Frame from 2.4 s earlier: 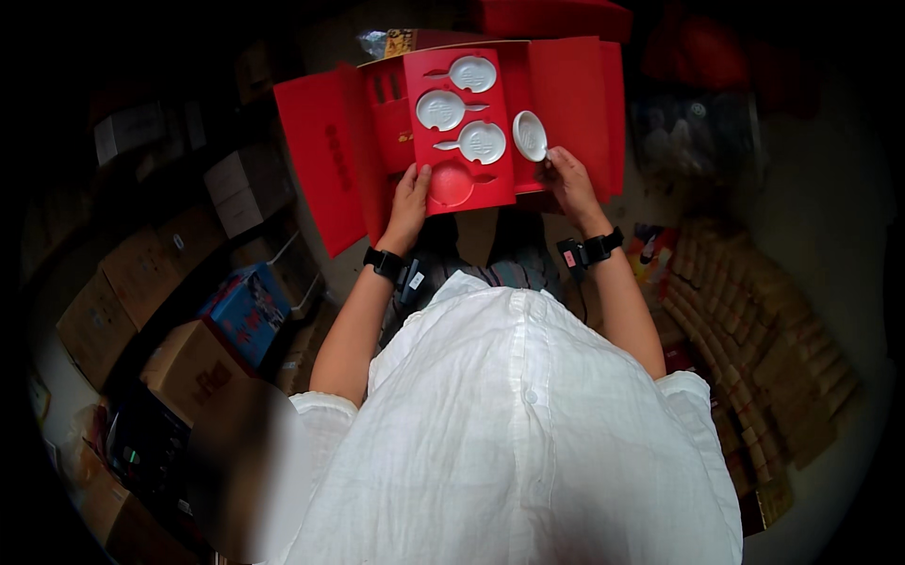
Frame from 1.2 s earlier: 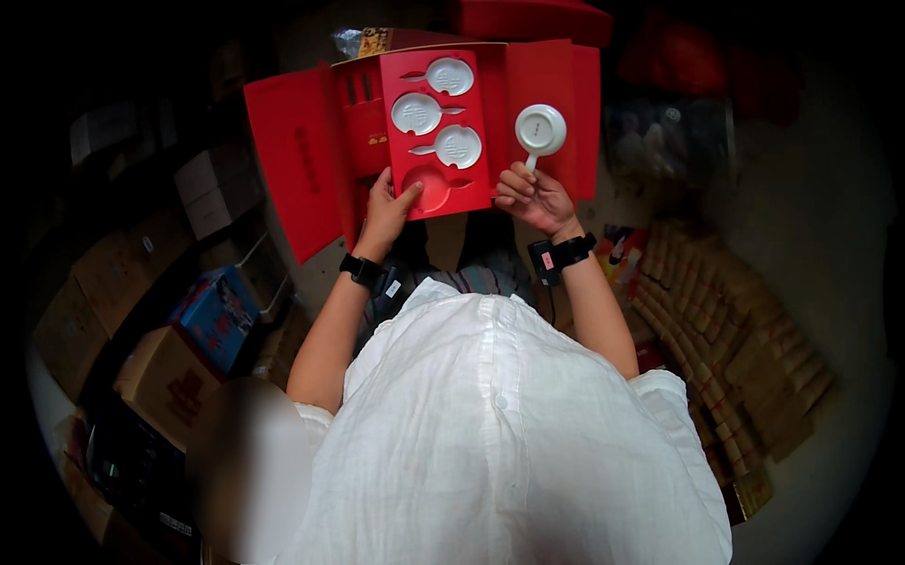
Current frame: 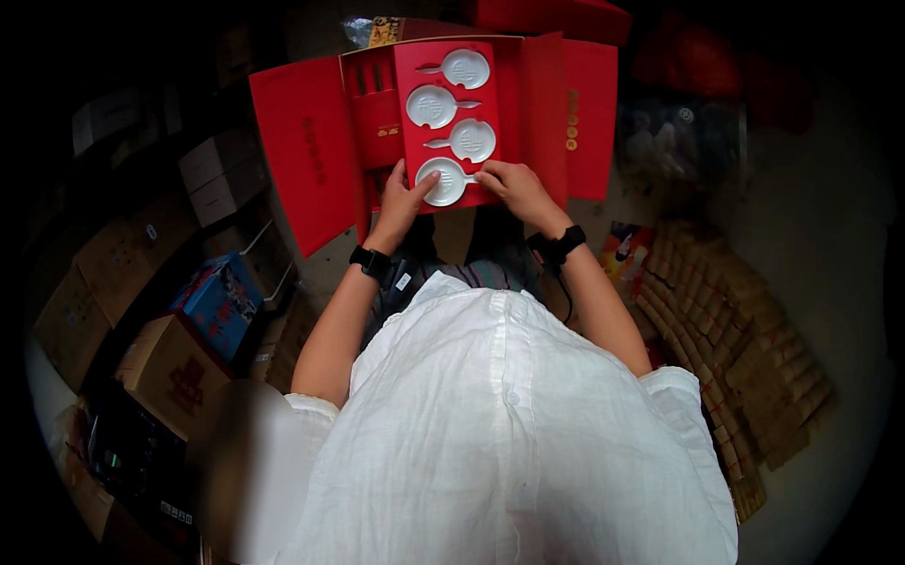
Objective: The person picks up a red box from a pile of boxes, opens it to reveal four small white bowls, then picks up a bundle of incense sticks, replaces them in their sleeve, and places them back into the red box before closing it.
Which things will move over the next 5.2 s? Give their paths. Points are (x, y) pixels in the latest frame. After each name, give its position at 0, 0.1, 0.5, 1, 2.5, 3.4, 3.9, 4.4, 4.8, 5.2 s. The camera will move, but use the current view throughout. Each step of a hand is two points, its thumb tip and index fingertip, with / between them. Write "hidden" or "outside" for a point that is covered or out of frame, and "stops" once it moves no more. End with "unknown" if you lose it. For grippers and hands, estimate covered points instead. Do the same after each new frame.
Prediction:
red gift box with flaps: (431, 130) (431, 130) (431, 130) (431, 130) (431, 130) (431, 130) (417, 126) stops
left hand: (434, 169)/(428, 159) (440, 174)/(428, 159) (440, 175)/(429, 159) (444, 176)/(433, 159) (364, 180)/(368, 177) (446, 193)/(440, 149) (362, 202)/(356, 173) (382, 195)/(368, 188) (382, 192)/(364, 192) (382, 194)/(367, 196)
right hand: (477, 175)/(482, 177) (476, 174)/(482, 177) (477, 178)/(495, 178) (479, 174)/(488, 155) (475, 191)/(511, 150) (476, 190)/(491, 151) (536, 180)/(565, 140) (531, 174)/(565, 137) (500, 182)/(520, 152) (453, 202)/(454, 190)

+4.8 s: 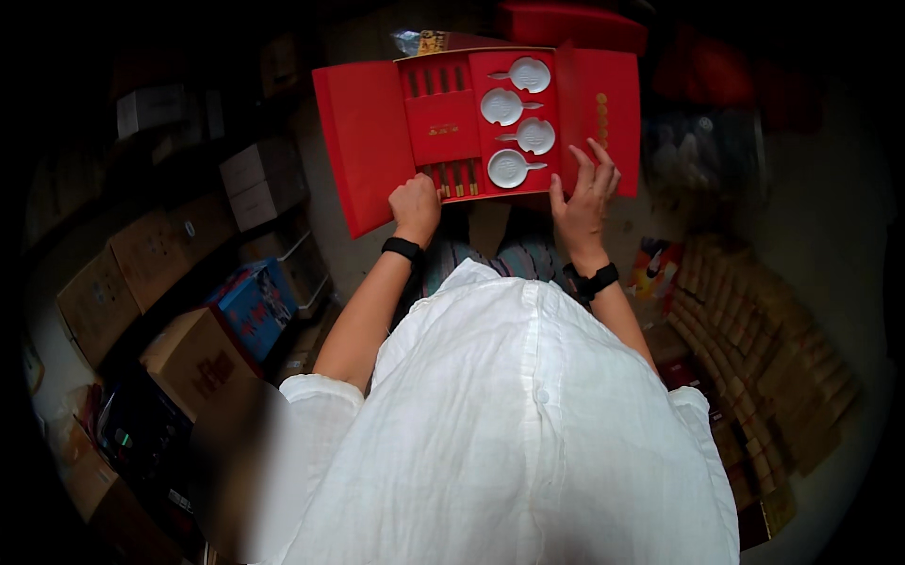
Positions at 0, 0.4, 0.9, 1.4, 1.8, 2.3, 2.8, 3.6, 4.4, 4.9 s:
red chopstick sleeve holder: (443, 129) (446, 130) (449, 132) (446, 131) (444, 134) (444, 140) (461, 138) (471, 133) (465, 135) (454, 129)
bundle of brown gold-tipped chopsticks: (444, 130) (447, 132) (449, 139) (450, 138) (449, 138) (451, 143) (466, 145) (481, 157) (484, 148) (496, 207)
left hand: (440, 189)/(422, 189) (443, 189)/(427, 191) (437, 182)/(438, 200) (430, 171)/(443, 188) (441, 171)/(451, 188) (415, 139)/(434, 150) (453, 139)/(467, 138) (460, 131)/(464, 129) (463, 140)/(463, 137) (446, 131)/(445, 130)
right hand: (558, 176)/(576, 147) (515, 193)/(516, 182) (475, 182)/(474, 182) (475, 193)/(475, 175) (470, 187)/(450, 164) (471, 183)/(458, 167) (465, 220)/(454, 200) (515, 241)/(520, 219) (491, 186)/(507, 183) (518, 253)/(526, 245)

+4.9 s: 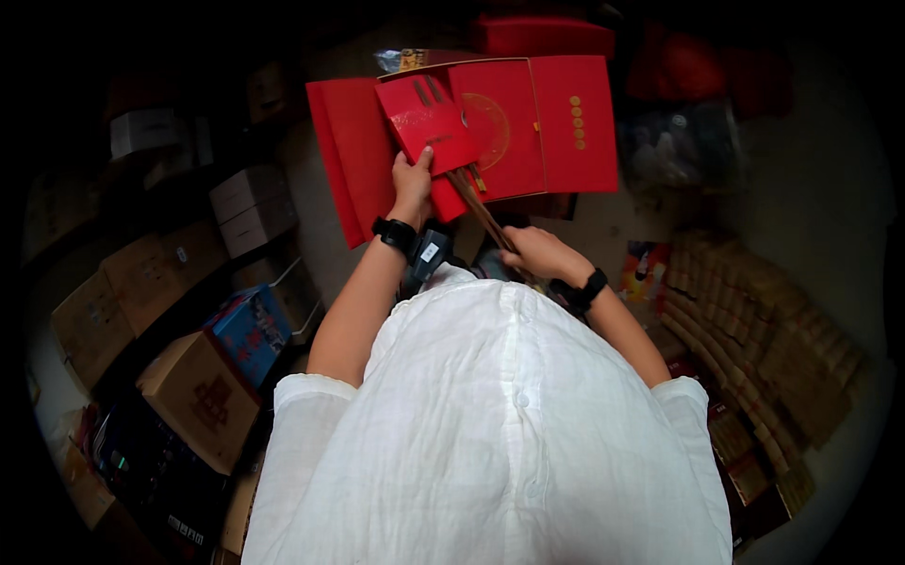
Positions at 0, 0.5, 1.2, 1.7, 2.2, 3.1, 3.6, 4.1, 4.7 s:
bundle of brown gold-tipped chopsticks: (479, 209) (548, 214) (510, 174) (509, 183) (511, 182) (522, 198) (507, 189) (510, 196) (527, 175)
left hand: (427, 144)/(426, 143) (429, 150)/(389, 141) (511, 157)/(520, 149) (509, 155)/(507, 154) (510, 157)/(521, 155) (519, 200)/(539, 196) (525, 143)/(508, 77) (497, 141)/(489, 118) (430, 150)/(399, 144)
right hand: (505, 256)/(513, 247) (553, 249)/(551, 256) (510, 240)/(496, 242) (518, 212)/(477, 229) (511, 212)/(475, 231) (503, 227)/(488, 234) (495, 235)/(487, 254) (496, 228)/(490, 249) (511, 187)/(502, 201)

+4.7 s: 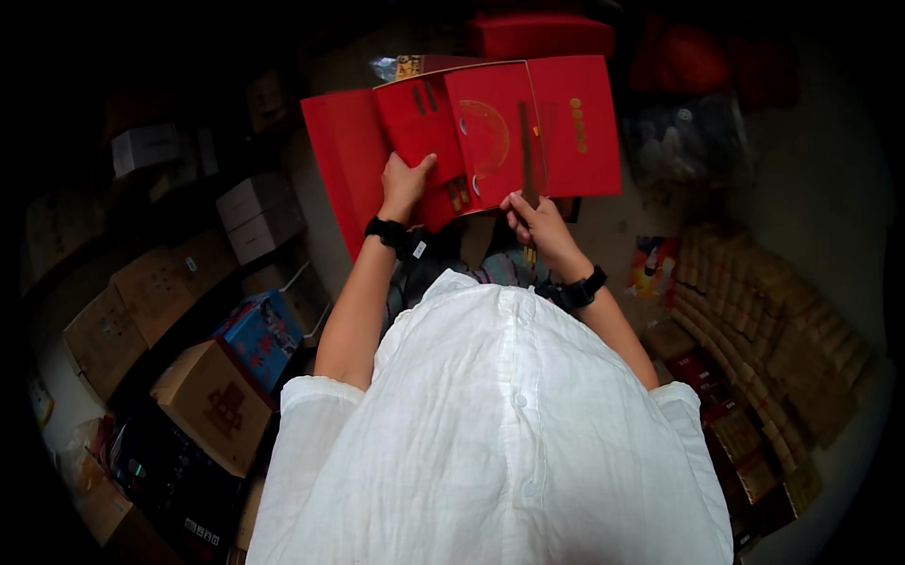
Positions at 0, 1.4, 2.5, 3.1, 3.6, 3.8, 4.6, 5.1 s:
bundle of brown gold-tipped chopsticks: (529, 181) (493, 169) (566, 238) (555, 217) (552, 209) (552, 206) (555, 196) (535, 189)
left hand: (433, 156)/(402, 150) (442, 155)/(436, 154) (426, 150)/(385, 135) (472, 153)/(480, 148) (483, 148)/(488, 144) (486, 144)/(487, 146) (571, 160)/(587, 159) (537, 145)/(556, 144)
right hand: (513, 193)/(505, 207) (482, 195)/(493, 198) (566, 268)/(568, 262) (548, 253)/(555, 247) (554, 240)/(548, 257) (552, 240)/(533, 254) (552, 238)/(513, 249) (554, 246)/(528, 241)

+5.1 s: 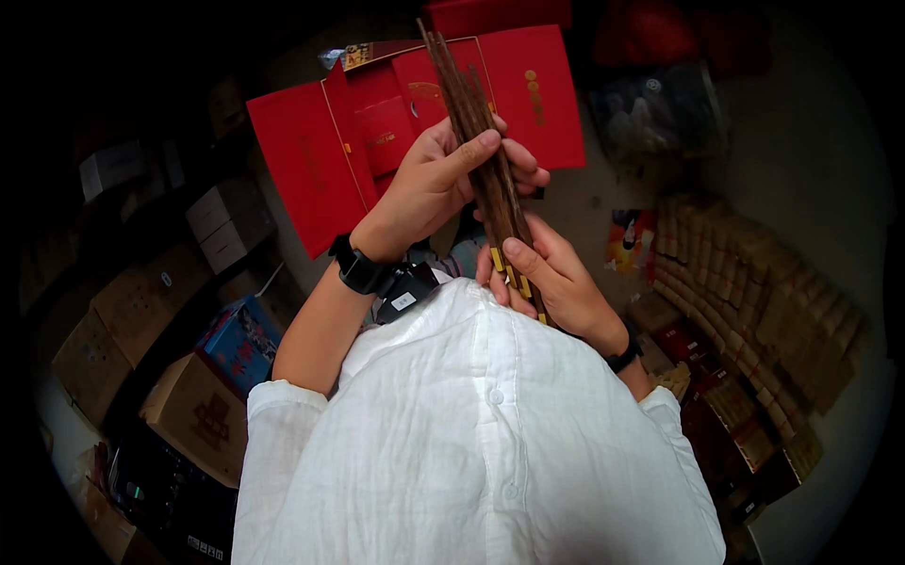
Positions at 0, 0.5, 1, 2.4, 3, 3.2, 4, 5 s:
bundle of brown gold-tipped chopsticks: (486, 177) (498, 190) (503, 203) (517, 206) (478, 194) (495, 182) (536, 113) (559, 111)
left hand: (485, 127)/(508, 125) (506, 153)/(524, 147) (527, 185)/(532, 176) (544, 87)/(549, 59) (419, 51)/(423, 97) (427, 56)/(433, 107) (474, 154)/(463, 137) (417, 115)/(400, 117)
right hand: (512, 237)/(484, 233) (533, 239)/(496, 256) (539, 240)/(489, 268) (508, 244)/(485, 239) (487, 246)/(484, 243) (501, 230)/(512, 225) (530, 149)/(535, 155) (542, 145)/(550, 143)

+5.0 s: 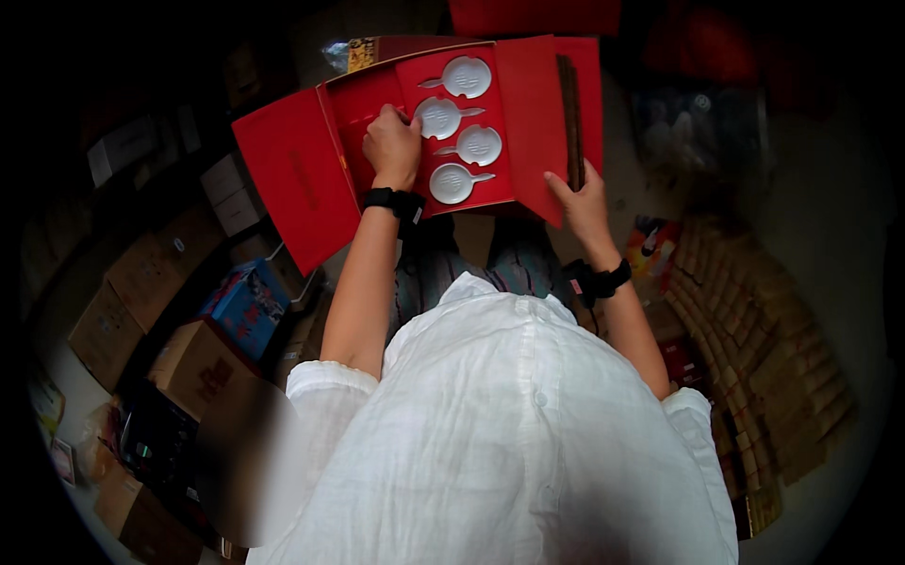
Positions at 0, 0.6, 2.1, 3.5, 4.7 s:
bundle of brown gold-tipped chopsticks: (573, 134) (566, 132) (489, 140) (437, 202) (450, 224)
left hand: (418, 120)/(400, 121) (416, 119)/(400, 121) (388, 211)/(383, 198) (380, 190)/(370, 173) (417, 194)/(419, 196)
right hand: (546, 172)/(558, 168) (543, 173)/(549, 163) (473, 188)/(496, 179) (454, 233)/(453, 235) (456, 254)/(456, 245)

